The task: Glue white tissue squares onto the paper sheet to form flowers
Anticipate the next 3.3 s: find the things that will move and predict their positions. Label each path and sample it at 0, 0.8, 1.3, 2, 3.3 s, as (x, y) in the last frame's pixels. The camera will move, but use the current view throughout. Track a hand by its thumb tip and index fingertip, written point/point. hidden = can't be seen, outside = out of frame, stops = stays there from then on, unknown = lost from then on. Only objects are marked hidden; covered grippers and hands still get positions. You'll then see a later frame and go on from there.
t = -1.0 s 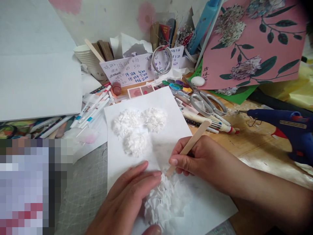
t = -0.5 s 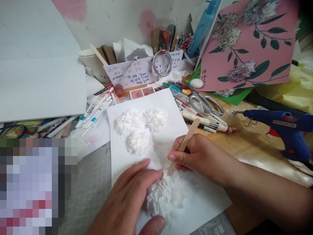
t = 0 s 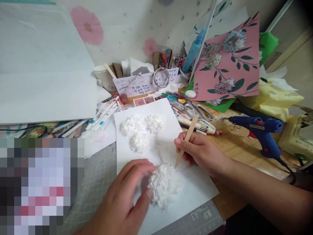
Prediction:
wooden craft stick: (187, 140) (201, 153) (203, 155) (192, 150) (273, 157)
left hand: (147, 184)/(154, 169) (153, 204)/(167, 193) (153, 203)/(167, 182) (152, 202)/(166, 182) outside
right hand: (173, 140)/(179, 151) (182, 157)/(186, 161) (184, 160)/(188, 162) (175, 161)/(178, 164) (246, 160)/(231, 156)

